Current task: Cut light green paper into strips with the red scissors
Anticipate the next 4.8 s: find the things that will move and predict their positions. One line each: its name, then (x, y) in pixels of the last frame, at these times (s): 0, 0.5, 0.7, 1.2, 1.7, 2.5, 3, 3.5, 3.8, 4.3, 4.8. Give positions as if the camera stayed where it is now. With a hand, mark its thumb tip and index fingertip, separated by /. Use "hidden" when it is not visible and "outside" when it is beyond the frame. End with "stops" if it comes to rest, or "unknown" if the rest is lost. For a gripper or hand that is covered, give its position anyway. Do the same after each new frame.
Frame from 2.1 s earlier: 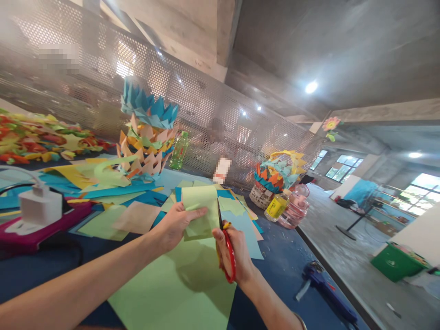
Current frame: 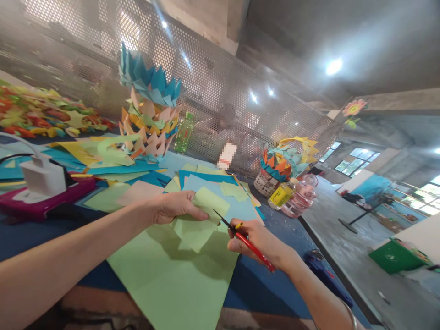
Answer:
red and yellow scissors: (242, 238) (243, 240) (243, 241) (241, 243) (251, 246) (242, 223) (247, 234) (256, 255) (256, 253) (253, 252) (252, 250)
light green paper rectangle: (199, 229) (199, 231) (199, 231) (198, 234) (199, 231) (205, 230) (211, 210) (210, 209) (211, 214) (209, 210) (210, 215)
small light green paper piece: (210, 204) (211, 204) (211, 205) (208, 205) (210, 205) (214, 207) (221, 195) (222, 193) (224, 196) (222, 190) (225, 197)
left hand: (211, 220)/(217, 217) (212, 222)/(217, 220) (213, 223)/(216, 222) (211, 225)/(215, 223) (212, 222)/(218, 219) (217, 220)/(222, 216) (215, 199)/(214, 206) (215, 196)/(214, 201) (217, 199)/(216, 207) (215, 194)/(214, 202) (217, 199)/(215, 206)
right hand: (226, 248)/(237, 244) (226, 249)/(241, 246) (226, 253)/(241, 248) (223, 255)/(242, 248) (234, 243)/(242, 246) (222, 219)/(236, 216) (238, 217)/(235, 221) (249, 251)/(244, 264) (245, 250)/(245, 263) (243, 246)/(244, 258) (241, 245)/(236, 254)

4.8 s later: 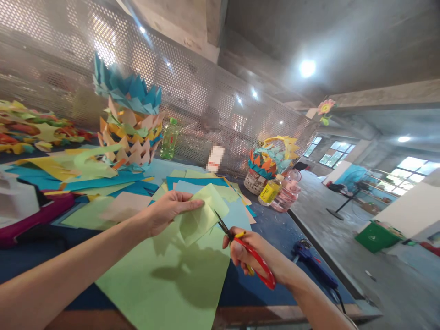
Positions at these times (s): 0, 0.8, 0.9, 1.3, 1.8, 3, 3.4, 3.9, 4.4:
red and yellow scissors: (242, 247) (234, 242) (233, 242) (233, 243) (232, 243) hidden (239, 247) (230, 238) hidden
light green paper rectangle: (200, 219) (203, 225) (203, 225) (203, 225) (203, 224) (208, 221) (204, 225) (207, 228) (206, 228)
small light green paper piece: (213, 200) (213, 204) (212, 204) (213, 203) (213, 202) (219, 198) (214, 205) (222, 199) (221, 198)
left hand: (206, 203)/(205, 210) (208, 207)/(206, 217) (208, 207)/(207, 216) (207, 207)/(206, 217) (207, 209)/(204, 219) (208, 209)/(206, 217) (208, 211)/(201, 222) (208, 212)/(206, 221) (207, 213)/(206, 221)
right hand: (231, 244)/(228, 253) (217, 243)/(221, 249) (217, 242)/(221, 248) (214, 244)/(225, 249) (212, 245)/(224, 249) unknown

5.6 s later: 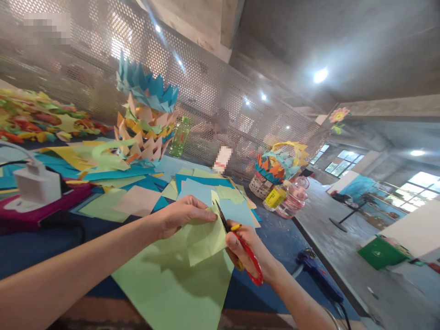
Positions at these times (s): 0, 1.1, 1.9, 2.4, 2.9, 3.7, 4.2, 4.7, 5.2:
red and yellow scissors: (237, 241) (236, 240) (277, 200) (283, 213) (289, 218) (269, 220) stops
light green paper rectangle: (207, 240) (206, 242) (225, 238) stops
small light green paper piece: (214, 205) (217, 208) (196, 207) (211, 191) (231, 197) stops
left hand: (219, 218)/(214, 225) (220, 221)/(216, 228) (207, 195)/(199, 198) (221, 188)/(220, 187) unknown
right hand: (226, 235)/(234, 250) (221, 237)/(229, 247) (258, 194)/(264, 210) (252, 203)/(254, 208) (251, 205)/(253, 206) (247, 216)/(249, 214) stops

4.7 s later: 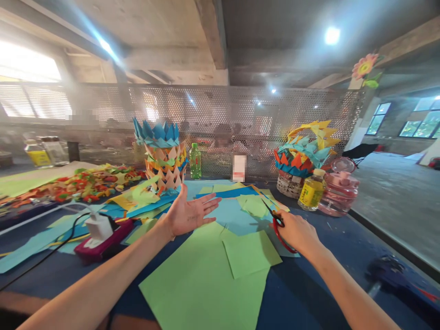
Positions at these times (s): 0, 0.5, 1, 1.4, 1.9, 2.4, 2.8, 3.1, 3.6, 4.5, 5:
red and yellow scissors: (277, 221) (280, 222) (286, 223) (291, 221) (299, 230) (301, 232) (302, 236) stops
light green paper rectangle: (251, 253) (251, 253) (251, 253) (251, 253) (251, 253) (251, 253) (251, 253) (251, 253) (251, 253) (248, 235) (247, 231)
left hand: (190, 187)/(217, 192) (192, 187)/(219, 194) (195, 187)/(222, 195) (196, 188)/(223, 196) (197, 188)/(224, 196) (199, 189)/(226, 197) (200, 189)/(226, 198) (206, 193)/(227, 199) (232, 237)/(236, 227) (222, 224)/(225, 230) (191, 199)/(192, 188)
right hand: (275, 221)/(275, 218) (275, 222)/(276, 219) (281, 222)/(283, 220) (290, 221)/(292, 219) (299, 227)/(301, 226) (300, 229)/(303, 226) (300, 233)/(302, 226) (298, 230)/(300, 224) (277, 215)/(280, 216) (262, 221)/(267, 225) (260, 218)/(265, 223)

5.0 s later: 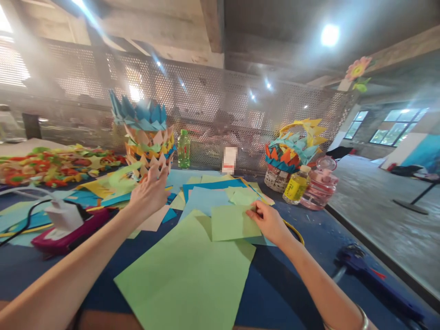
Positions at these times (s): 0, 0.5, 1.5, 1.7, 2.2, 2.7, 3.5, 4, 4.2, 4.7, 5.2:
light green paper rectangle: (234, 223) (216, 237) (205, 203) (205, 203) (203, 196) (209, 207) (215, 206) stops
small light green paper piece: (242, 196) (242, 196) (239, 194) (233, 193) (214, 207) (214, 213) (217, 211) stops
left hand: (178, 189)/(179, 178) (218, 227)/(218, 229) (205, 203)/(201, 204) (205, 204)/(203, 203) (201, 193)/(210, 200) (209, 211)/(212, 210) (212, 213)/(212, 219) (213, 215)/(213, 218) (213, 214)/(210, 220) stops
right hand: (247, 211)/(252, 215) (240, 212)/(240, 220) (249, 193)/(251, 194) (242, 192)/(244, 197) (225, 206)/(231, 213) (221, 209)/(227, 199) (223, 208)/(232, 220) (225, 207)/(235, 221) stops

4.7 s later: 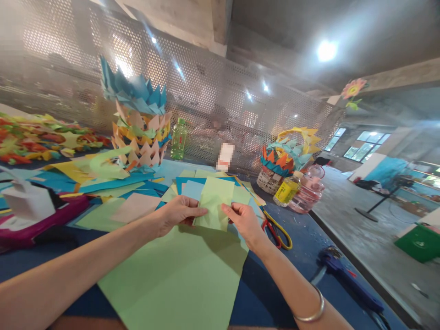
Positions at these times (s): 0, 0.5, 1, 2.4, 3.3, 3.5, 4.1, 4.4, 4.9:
light green paper rectangle: (214, 204) (214, 203) (214, 203) (222, 199) (219, 202) (219, 210) (220, 214) (219, 210) (216, 210)
small light green paper piece: (215, 209) (216, 209) (216, 208) (216, 200) (214, 202) (216, 211) (218, 215) (215, 211) (211, 211)
left hand: (211, 211)/(204, 217) (211, 210)/(205, 217) (210, 210)/(207, 215) (206, 196)/(198, 199) (205, 197)/(202, 201) (209, 201)/(210, 207) (211, 204)/(212, 210) (209, 200)/(209, 205) (209, 207)/(208, 206)
right hand: (223, 206)/(232, 219) (223, 206)/(232, 219) (223, 206)/(232, 219) (220, 207)/(220, 199) (221, 205)/(221, 198) unknown

